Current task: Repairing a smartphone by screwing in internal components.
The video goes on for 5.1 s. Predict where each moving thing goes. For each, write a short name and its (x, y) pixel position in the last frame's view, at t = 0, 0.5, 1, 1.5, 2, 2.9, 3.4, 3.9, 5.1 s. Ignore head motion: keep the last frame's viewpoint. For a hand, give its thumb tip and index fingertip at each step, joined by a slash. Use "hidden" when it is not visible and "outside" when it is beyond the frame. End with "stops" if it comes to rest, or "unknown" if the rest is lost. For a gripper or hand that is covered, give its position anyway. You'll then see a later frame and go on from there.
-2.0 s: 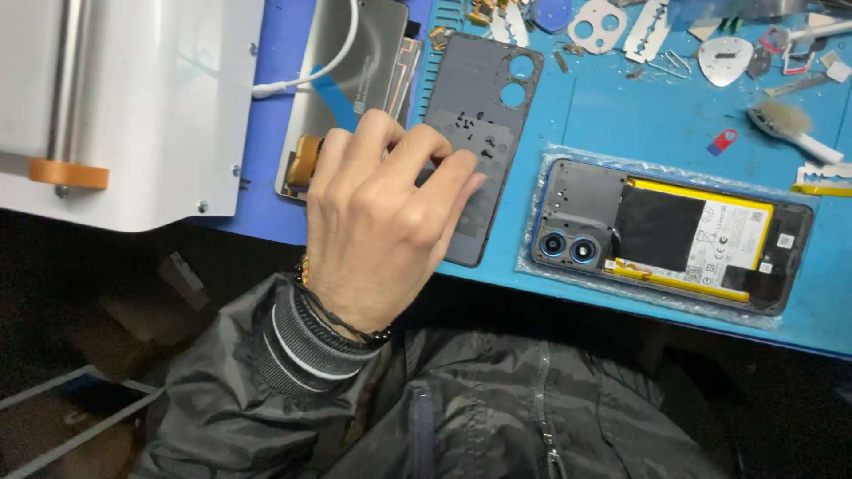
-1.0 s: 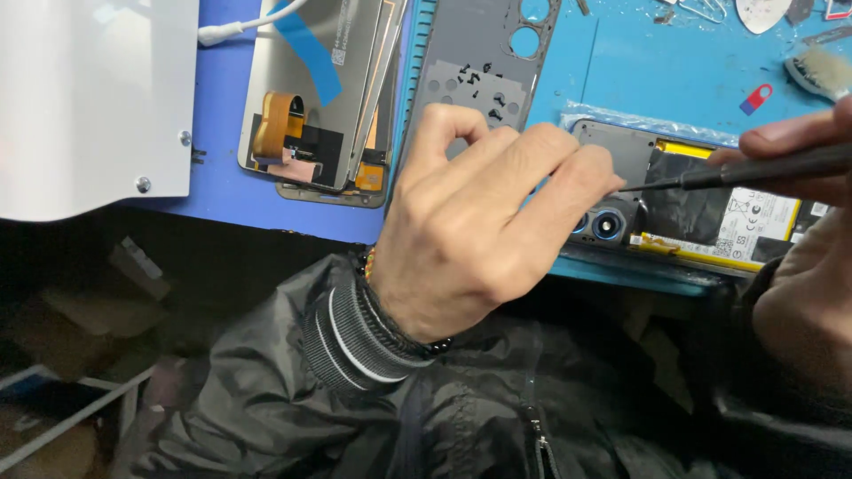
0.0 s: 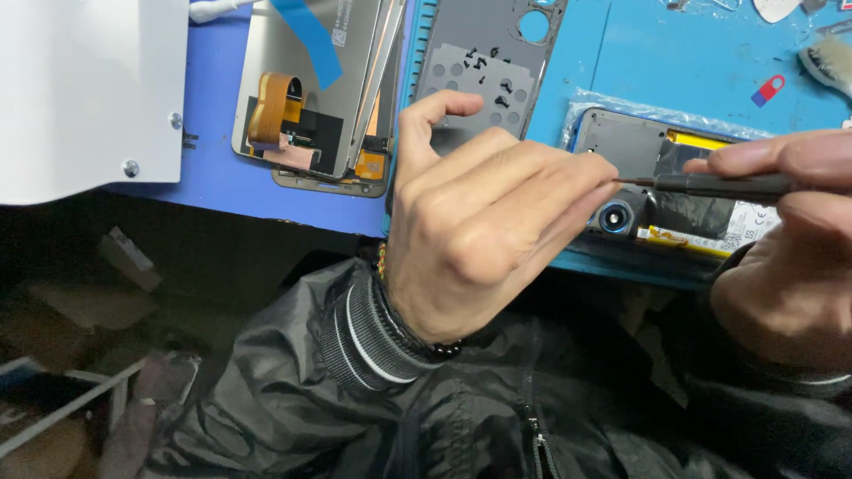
dark precision screwdriver: (756, 188) (759, 181) (760, 182) (728, 166) (720, 196) (723, 197) (733, 185) (713, 178) (797, 184)
left hand: (604, 180)/(604, 174) (611, 166)/(610, 174) (617, 222)/(601, 198) (541, 173)/(539, 100) (460, 93)/(464, 102) (474, 46)/(482, 50) (527, 89)/(496, 121) (513, 131)/(534, 126) (665, 181)/(667, 185)
right hand: (809, 194)/(800, 193) (741, 173)/(748, 200) (723, 156)/(709, 197) (770, 140)/(723, 151) (690, 209)/(697, 196) (724, 291)/(685, 172) (678, 175)/(682, 210) (618, 169)/(706, 173) (802, 161)/(812, 189)

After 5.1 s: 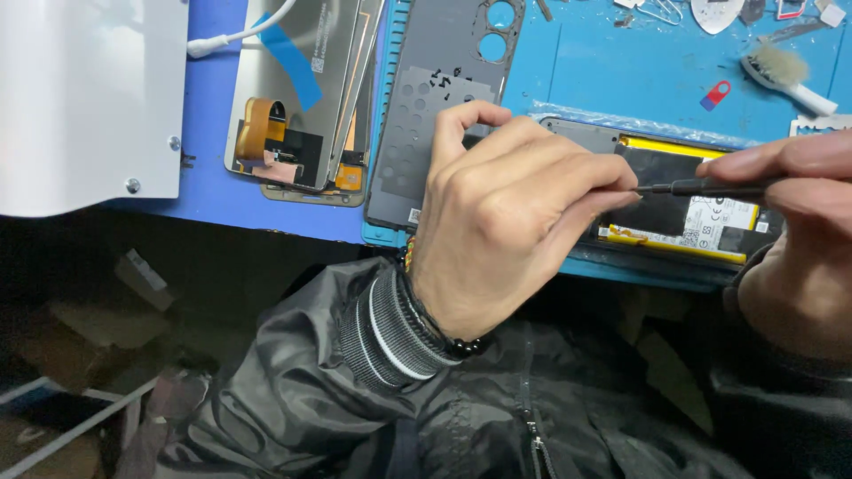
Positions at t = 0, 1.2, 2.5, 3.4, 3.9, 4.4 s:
dark precision screwdriver: (759, 189) (743, 189) (697, 198) (685, 175) (721, 169) (784, 162)
left hand: (622, 189)/(622, 193) (612, 221)/(600, 216) (397, 89)/(410, 96) (512, 154)/(510, 169) (550, 176)/(584, 151) (632, 168)/(621, 167)
right hand: (761, 167)/(772, 194) (667, 170)/(699, 183) (714, 199)/(676, 144) (636, 190)/(797, 129) (654, 160)/(825, 93) (808, 144)/(778, 172)

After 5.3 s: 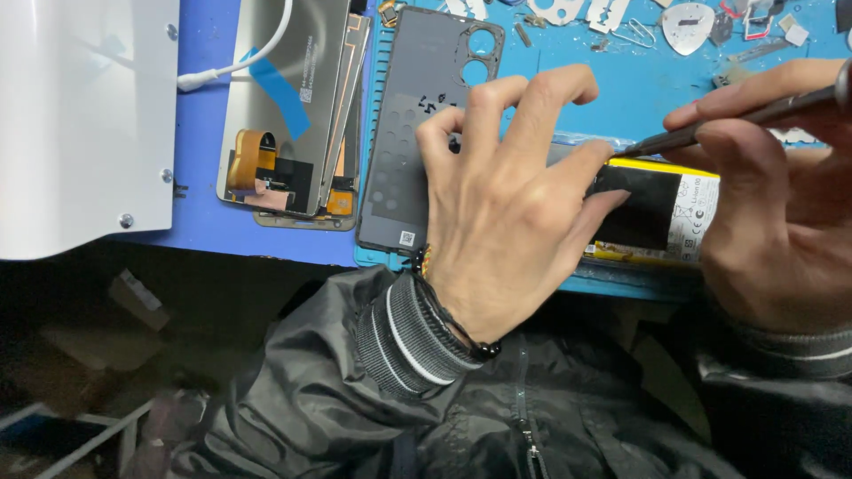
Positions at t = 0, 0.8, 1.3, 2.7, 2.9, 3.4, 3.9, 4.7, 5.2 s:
dark precision screwdriver: (739, 122) (697, 115) (703, 135) (707, 112) (711, 104) (697, 117) (675, 99) (624, 89) (629, 94)
tiny black screw: hidden hidden hidden hidden hidden (551, 155) (539, 136) hidden hidden
left hand: (609, 189)/(593, 168) (368, 149)/(360, 93) (405, 109)/(394, 112) (500, 165)/(489, 151) (488, 173)/(499, 139) (553, 157)/(537, 156) (539, 142)/(521, 148) (558, 190)/(535, 144) (397, 107)/(399, 104)
right hand: (718, 108)/(743, 99) (721, 89)/(699, 19) (676, 123)/(670, 131) (657, 102)/(677, 117) (653, 94)/(655, 133) (708, 97)/(688, 113) (638, 75)/(645, 95) (644, 75)/(700, 5) (595, 67)/(683, 16)

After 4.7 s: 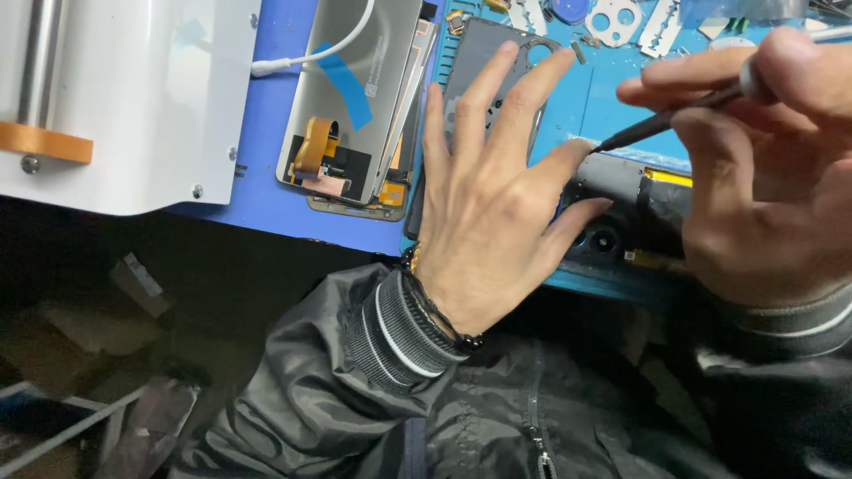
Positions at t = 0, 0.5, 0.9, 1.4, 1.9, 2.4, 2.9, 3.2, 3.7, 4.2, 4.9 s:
dark precision screwdriver: (682, 113) (679, 119) (671, 110) (672, 119) (662, 117) (656, 112) (660, 121) (670, 114) (729, 131) (739, 150) (694, 160)
tiny black screw: hidden hidden hidden hidden hidden hidden hidden hidden (583, 171) (602, 176) hidden
left hand: (597, 204)/(581, 158) (458, 112)/(464, 108) (460, 105)/(470, 116) (459, 92)/(467, 89) (460, 98)/(469, 89) (481, 108)/(471, 111) (515, 143)/(514, 136) (520, 154)/(546, 141) (576, 169)/(568, 165) (599, 180)/(586, 179) (606, 224)/(593, 190)
right hand: (695, 103)/(774, 43) (645, 93)/(742, 53) (687, 102)/(793, 30) (605, 115)/(754, 34) (651, 103)/(757, 46) (652, 105)/(762, 47) (609, 115)/(750, 48) (612, 103)/(775, 49) (708, 102)/(701, 133) (721, 117)/(704, 161) (624, 143)/(725, 141)

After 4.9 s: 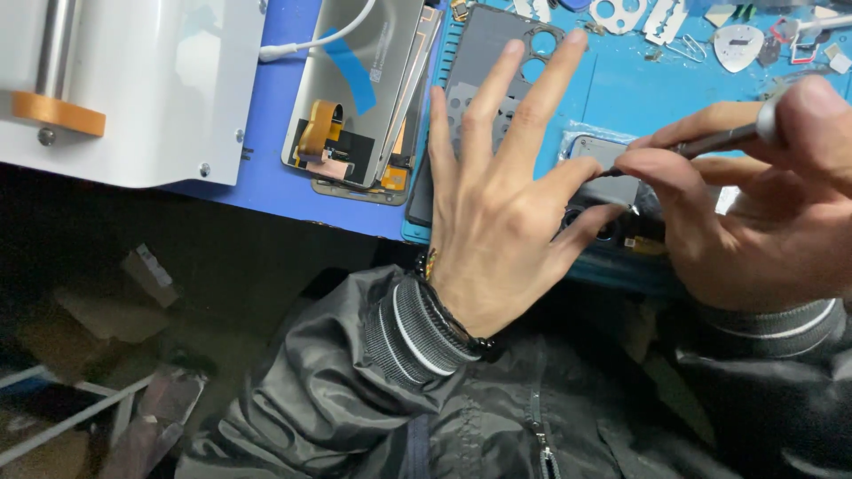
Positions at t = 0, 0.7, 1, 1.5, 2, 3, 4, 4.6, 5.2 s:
dark precision screwdriver: (695, 149) (656, 146) (679, 156) (661, 146) (677, 163) (655, 126) (710, 138) (687, 156) (652, 166)
left hand: (608, 214)/(596, 179) (434, 108)/(456, 44) (462, 107)/(473, 91) (466, 108)/(481, 90) (475, 98)/(467, 100) (503, 120)/(507, 126) (572, 171)/(568, 171) (572, 190)/(576, 184) (573, 224)/(570, 143)
right hand: (626, 133)/(726, 129) (668, 138)/(753, 108) (687, 124)/(772, 112) (676, 150)/(749, 78) (630, 134)/(717, 116) (621, 148)/(743, 57) (686, 114)/(684, 142) (606, 161)/(653, 164) (691, 152)/(739, 113)

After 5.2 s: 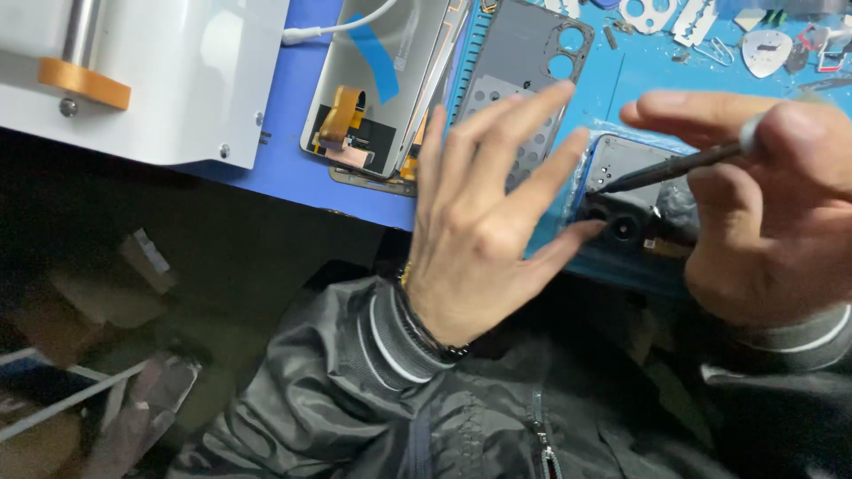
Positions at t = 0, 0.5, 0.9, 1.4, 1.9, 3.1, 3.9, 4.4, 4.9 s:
dark precision screwdriver: (679, 166) (668, 174) (684, 183) (661, 169) (673, 184) (718, 156) (735, 167) (706, 207) (650, 211)
left hand: (590, 224)/(595, 141) (479, 114)/(483, 92) (476, 92)/(480, 129) (504, 82)/(498, 83) (513, 133)/(508, 125) (576, 177)/(575, 174) (594, 185)/(586, 182) (599, 233)/(583, 222) (589, 240)/(591, 178)
right hand: (716, 155)/(779, 114) (696, 148)/(761, 115) (624, 174)/(734, 143) (682, 167)/(770, 119) (607, 187)/(767, 137) (731, 129)/(711, 150) (731, 132)/(716, 165) (631, 204)/(708, 176) (614, 265)/(752, 201)

